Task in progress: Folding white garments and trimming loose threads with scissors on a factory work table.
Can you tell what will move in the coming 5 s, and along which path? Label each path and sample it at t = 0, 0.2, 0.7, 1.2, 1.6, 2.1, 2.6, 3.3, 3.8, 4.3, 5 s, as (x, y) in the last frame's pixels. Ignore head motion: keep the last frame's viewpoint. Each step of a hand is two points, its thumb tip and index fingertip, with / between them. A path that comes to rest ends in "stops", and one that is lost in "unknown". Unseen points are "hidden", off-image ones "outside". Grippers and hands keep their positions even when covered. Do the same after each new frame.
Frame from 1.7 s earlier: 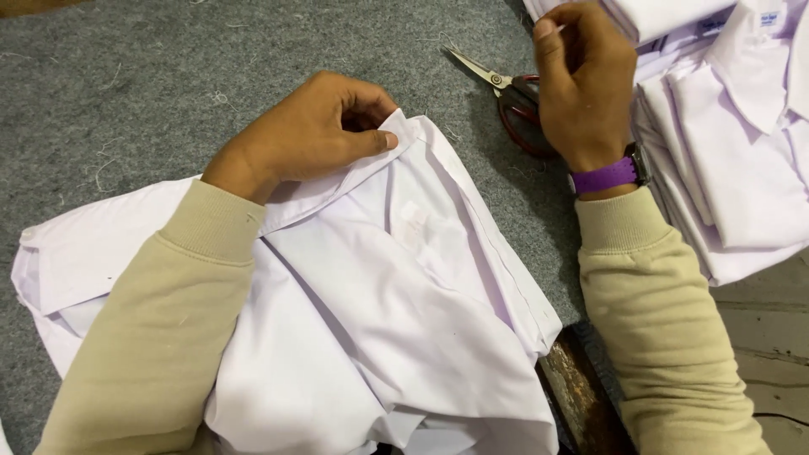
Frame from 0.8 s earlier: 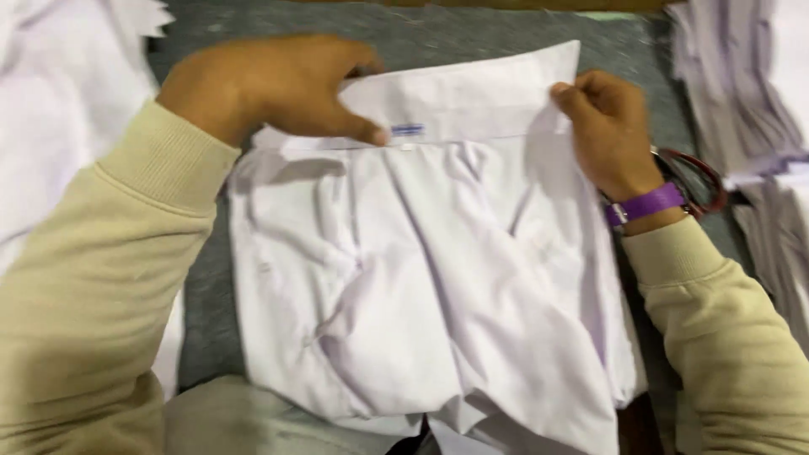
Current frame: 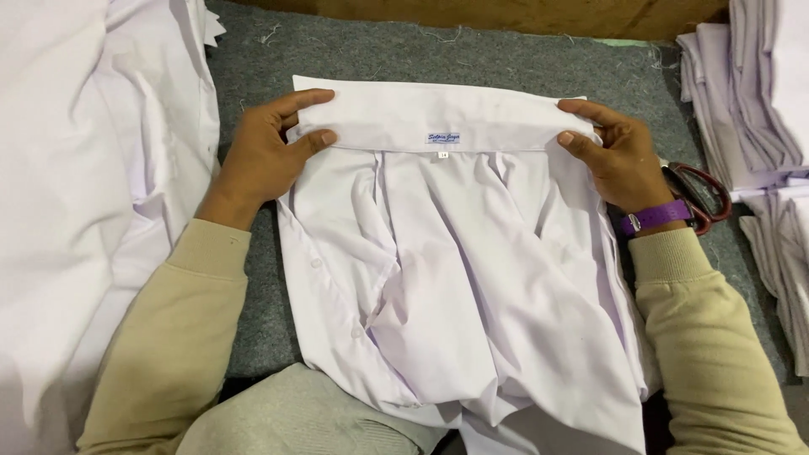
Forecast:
white collared shirt: (461, 272) (462, 267) (460, 268) (455, 269) (453, 271) (452, 279) (446, 283) (444, 284) (450, 279) (453, 277) (452, 269)
left hand: (335, 133)/(332, 98) (328, 129)/(324, 101) (323, 128)/(320, 103) (316, 117)/(312, 112) (311, 115)/(308, 117) (324, 138)/(317, 130) (322, 150)/(315, 138) (432, 186)/(411, 142) (374, 167)/(338, 133) (325, 137)/(313, 123) (322, 153)/(313, 149)
right hand: (559, 138)/(558, 109) (575, 133)/(572, 110) (570, 135)/(568, 126) (576, 134)/(575, 132) (577, 128)/(572, 136) (543, 153)/(556, 135) (434, 202)/(449, 149) (479, 182)/(491, 141) (536, 171)/(550, 140) (557, 154)/(570, 136) (572, 156)/(582, 147)

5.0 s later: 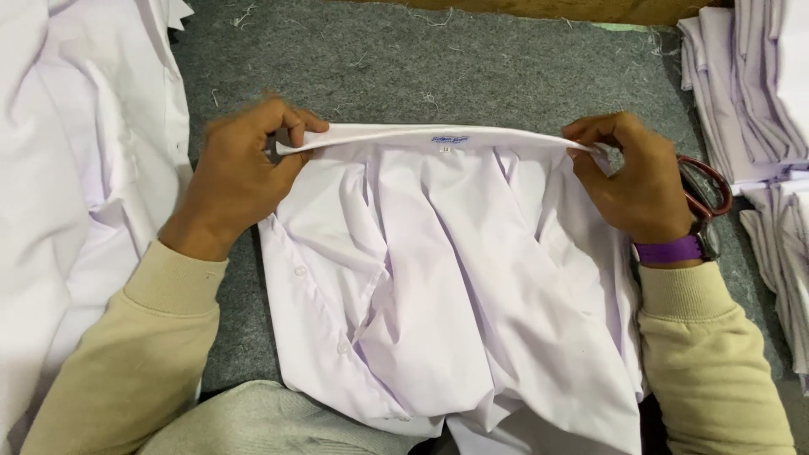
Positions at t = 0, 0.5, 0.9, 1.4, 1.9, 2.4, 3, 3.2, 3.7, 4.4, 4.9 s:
white collared shirt: (449, 276) (446, 286) (443, 292) (439, 287) (442, 279) (441, 279) (439, 280) (442, 280) (438, 282) stops
left hand: (306, 152)/(295, 149) (293, 193)/(317, 181) (374, 210)/(391, 170) (341, 199)/(364, 154) (309, 128)/(302, 125) (295, 119)/(295, 117) (288, 123)/(291, 118) (295, 127)/(295, 126) (306, 137)/(304, 136) stops
right hand: (575, 152)/(586, 144) (565, 201)/(561, 185) (477, 213)/(460, 167) (508, 199)/(492, 155) (568, 133)/(574, 134) (555, 140)/(563, 139) (553, 145)/(563, 149) (550, 148)/(558, 150) (540, 199)/(530, 170) (511, 187)/(481, 180) (495, 204)/(491, 207)

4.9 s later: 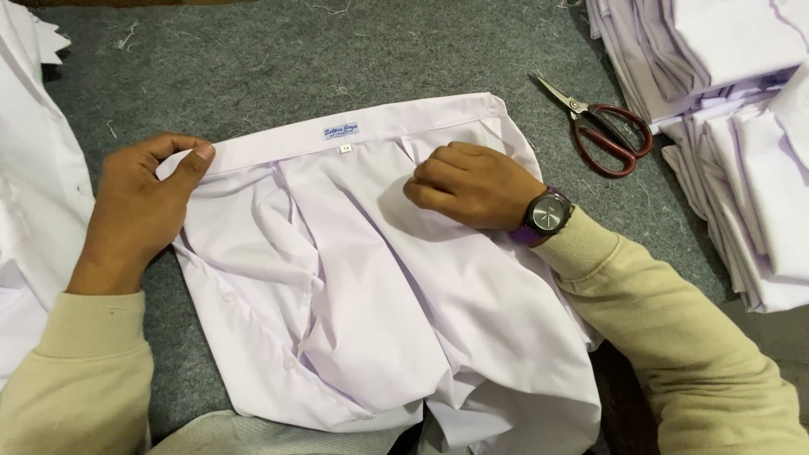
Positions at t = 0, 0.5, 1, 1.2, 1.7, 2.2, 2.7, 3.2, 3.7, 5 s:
left hand: (209, 148)/(212, 151) (211, 149)/(211, 151) (212, 150)/(213, 155) (213, 149)/(213, 153) (212, 151)/(213, 154) (212, 150)/(215, 155) (223, 156)/(216, 149) (217, 144)/(211, 142) (280, 173)/(279, 132) (210, 148)/(178, 121)
right hand: (417, 183)/(414, 187) (406, 184)/(437, 192) (412, 195)/(454, 205) (421, 199)/(444, 202) (413, 222)/(451, 211) (423, 216)/(463, 212) (464, 107)/(474, 90) (476, 85)/(481, 82) (407, 135)/(397, 104) (464, 101)/(473, 78)

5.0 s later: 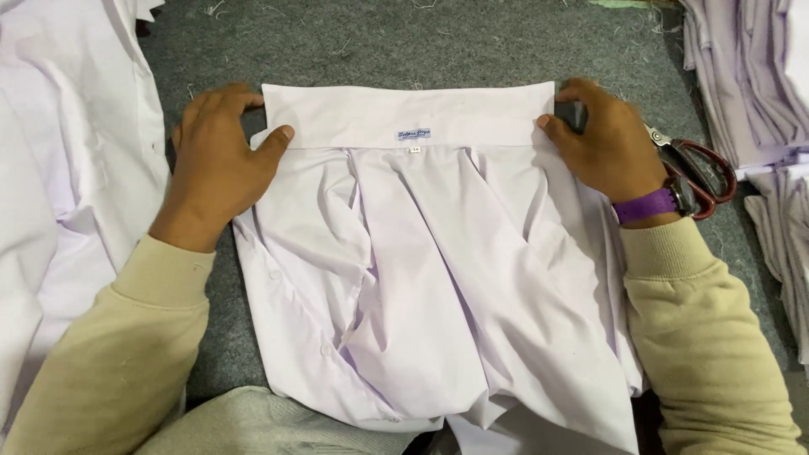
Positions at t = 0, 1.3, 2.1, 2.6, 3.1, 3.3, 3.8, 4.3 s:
white collared shirt: (430, 272) (440, 237) (454, 253) (458, 260) (450, 247) (437, 250) (443, 270) (451, 294)
right hand: (544, 122)/(557, 100) (584, 61)/(613, 23) (620, 295)/(640, 246) (575, 115)/(590, 79) (380, 34)/outside (429, 14)/outside unknown

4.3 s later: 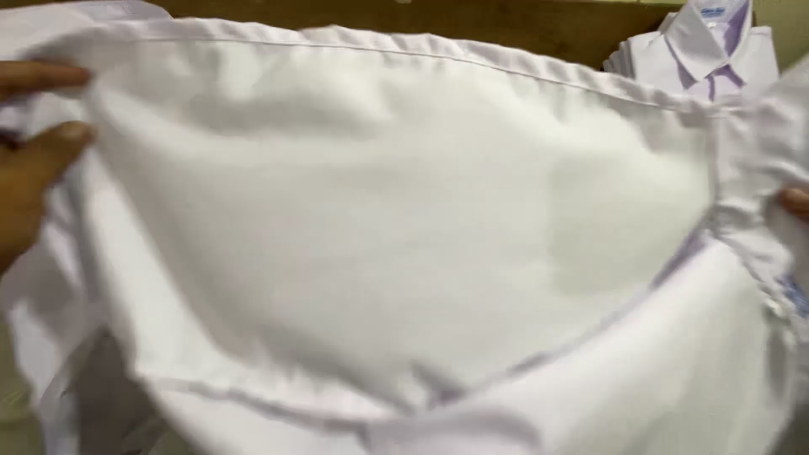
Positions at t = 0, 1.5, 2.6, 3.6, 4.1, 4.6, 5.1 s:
white collared shirt: (417, 265) (423, 257) (433, 261) (417, 267) (428, 262) stops
left hand: (131, 132)/(130, 86) (351, 189)/(317, 149) (340, 294)/(332, 183) (306, 199)/(261, 162) (307, 196)/(261, 159) (300, 195)/(260, 160) (301, 193)/(257, 157)
right hand: (705, 180)/(710, 207) (407, 168)/(418, 141) (477, 190)/(479, 155) (398, 204)/(392, 169) (599, 108)/(584, 96) (598, 185)/(591, 188) (595, 187)/(596, 180)

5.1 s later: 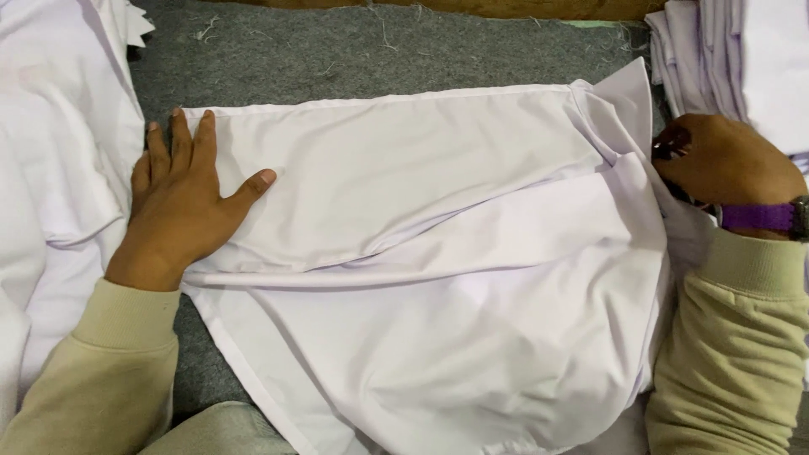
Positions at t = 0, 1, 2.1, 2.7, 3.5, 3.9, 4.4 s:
red-handled scissors: (670, 149) (442, 123) stops
left hand: (269, 170)/(206, 113) (349, 113)/(352, 117) (355, 96)/(358, 98) (357, 100)/(361, 102) (345, 91)/(355, 79) (361, 101)/(367, 98) (362, 101)/(367, 99)
right hand: (663, 161)/(663, 149) (443, 141)/(434, 106) (448, 141)/(437, 109) stops

